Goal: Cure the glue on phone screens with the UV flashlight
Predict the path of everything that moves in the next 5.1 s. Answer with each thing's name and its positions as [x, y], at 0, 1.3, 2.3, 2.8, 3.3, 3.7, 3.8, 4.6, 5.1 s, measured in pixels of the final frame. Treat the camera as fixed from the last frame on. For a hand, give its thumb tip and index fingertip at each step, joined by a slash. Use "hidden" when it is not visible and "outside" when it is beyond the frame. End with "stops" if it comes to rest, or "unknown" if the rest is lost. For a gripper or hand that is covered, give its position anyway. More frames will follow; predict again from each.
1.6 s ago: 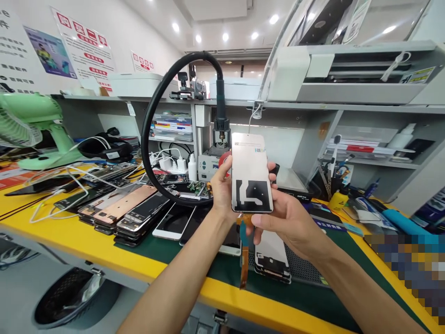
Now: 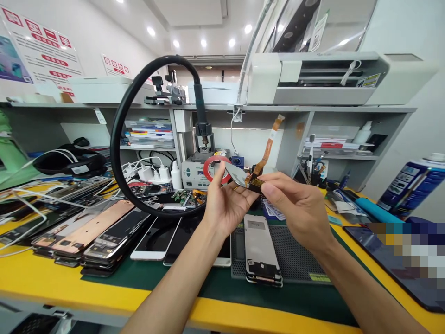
phone screen with orange flex cable: [240, 177] [242, 183] [238, 162] [242, 180] [242, 179] [245, 178] stops
left hand: [225, 162]/[244, 164] [227, 158]/[240, 174] [230, 169]/[228, 176] [233, 162]/[239, 172] [236, 164]/[246, 172] [237, 165]/[250, 169] [238, 165]/[252, 168] [239, 167]/[255, 170] [239, 167]/[252, 167]
right hand: [264, 188]/[256, 192] [261, 196]/[258, 198] [273, 172]/[273, 176] [262, 190]/[262, 189] [259, 196]/[255, 198] [259, 197]/[253, 201] [260, 197]/[254, 203] [262, 196]/[258, 206] [264, 193]/[257, 200]

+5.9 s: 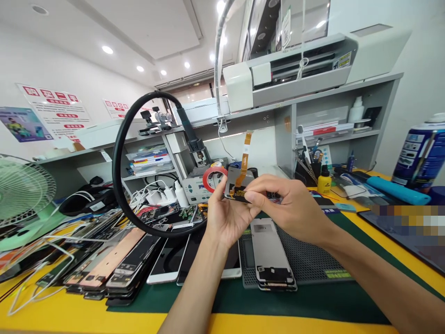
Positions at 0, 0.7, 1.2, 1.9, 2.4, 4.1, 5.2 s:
left hand: [229, 177]/[245, 176] [232, 184]/[255, 177] [233, 184]/[251, 180] [236, 183]/[258, 178] [237, 184]/[255, 177] [219, 197]/[255, 181] [226, 182]/[237, 173]
right hand: [249, 195]/[244, 203] [251, 192]/[251, 204] [253, 189]/[254, 205] [251, 194]/[251, 200] [252, 194]/[253, 205] [256, 235]/[248, 240] [254, 192]/[250, 201]

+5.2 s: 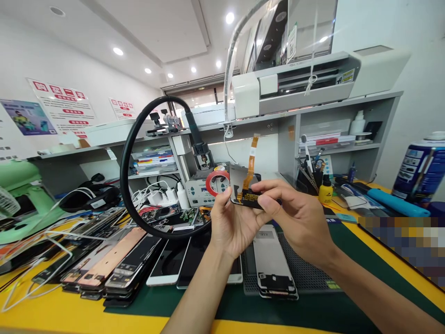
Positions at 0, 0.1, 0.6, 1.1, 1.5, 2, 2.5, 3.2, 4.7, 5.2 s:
phone screen with orange flex cable: [243, 185] [243, 185] [236, 172] [223, 172] [225, 171] [229, 176] [228, 175] [226, 173] [239, 175] [238, 175]
left hand: [233, 187]/[244, 179] [233, 185]/[246, 180] [241, 184]/[220, 172] [237, 186]/[215, 171] [239, 185]/[213, 171] [238, 184]/[211, 172] [237, 184]/[210, 173] [223, 182]/[199, 172] [225, 184]/[225, 178] [231, 183]/[229, 176]
right hand: [262, 198]/[257, 206] [264, 201]/[260, 207] [258, 187]/[261, 193] [253, 194]/[262, 200] [252, 194]/[259, 202] [252, 197]/[255, 205] [252, 198]/[256, 206] [246, 200]/[250, 204] [257, 205]/[259, 207] [256, 204]/[257, 205]

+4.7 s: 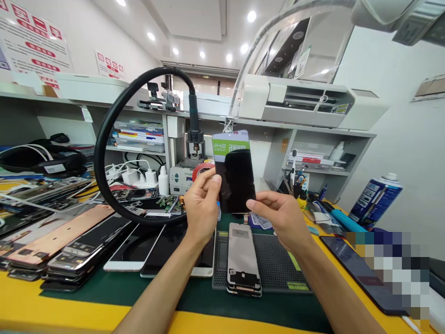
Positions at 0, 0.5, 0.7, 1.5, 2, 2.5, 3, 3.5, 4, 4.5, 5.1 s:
phone screen with orange flex cable: [234, 172] [234, 171] [233, 174] [232, 173] [230, 172] [215, 179] [219, 184] [217, 182] [220, 183] [223, 182] [226, 182]
black UV flashlight: hidden hidden hidden hidden hidden [242, 195] [243, 191] [266, 185] [281, 192] [293, 221] [300, 225]
left hand: [219, 177]/[219, 171] [226, 177]/[223, 170] [226, 178]/[221, 171] [225, 178]/[221, 172] [224, 177]/[220, 176] [208, 178]/[209, 176] [209, 177]/[228, 180] [206, 174]/[229, 175] [208, 174]/[230, 176] [210, 175]/[230, 173] [212, 175]/[234, 175]
right hand: [247, 203]/[247, 206] [246, 202]/[244, 204] [246, 207]/[240, 201] [247, 211]/[241, 200] [246, 206]/[241, 195] [245, 197]/[249, 193] [237, 200]/[242, 198] [253, 189]/[261, 186] [255, 201]/[268, 196] [257, 214]/[268, 208] [272, 210]/[281, 210]

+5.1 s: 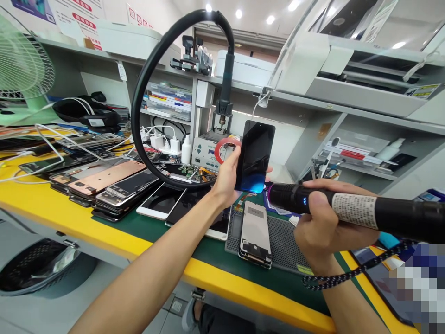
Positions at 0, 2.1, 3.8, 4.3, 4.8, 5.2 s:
phone screen with orange flex cable: [254, 157] [260, 150] [261, 152] [261, 151] [259, 153] [252, 154]
black UV flashlight: [355, 210] [362, 222] [319, 221] [343, 213] [362, 207] [301, 179]
left hand: [241, 147]/[264, 152] [242, 143]/[273, 148] [244, 144]/[270, 145] [244, 145]/[273, 149] [242, 145]/[272, 154] [238, 145]/[265, 152]
right hand: [315, 189]/[325, 192] [333, 199]/[346, 203] [308, 204]/[316, 206] unknown

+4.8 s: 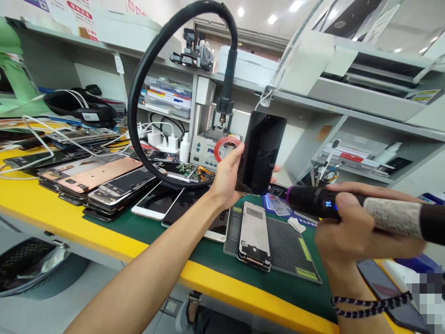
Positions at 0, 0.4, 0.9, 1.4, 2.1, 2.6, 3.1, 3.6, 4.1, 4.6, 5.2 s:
phone screen with orange flex cable: [261, 153] [254, 154] [252, 156] [254, 155] [252, 153] [254, 152] [256, 152] [254, 151] [253, 150] [253, 151] [256, 153]
black UV flashlight: [369, 212] [302, 181] [271, 179] [274, 178] [276, 170] stops
left hand: [244, 144]/[276, 154] [240, 145]/[267, 152] [239, 143]/[266, 147] [241, 144]/[269, 147] [238, 142]/[267, 146] [239, 141]/[269, 147] [241, 141]/[271, 151] [239, 140]/[268, 147] [238, 139]/[268, 148] [237, 140]/[267, 145] [241, 141]/[270, 151]
right hand: [342, 184]/[341, 189] [284, 173]/[294, 179] [259, 176]/[261, 168] [258, 177]/[261, 170] [266, 194]/[259, 192] [262, 193]/[258, 195] [264, 194]/[260, 198] [262, 190]/[258, 196] [261, 190]/[257, 196] [261, 189]/[257, 196] [263, 194]/[258, 201]

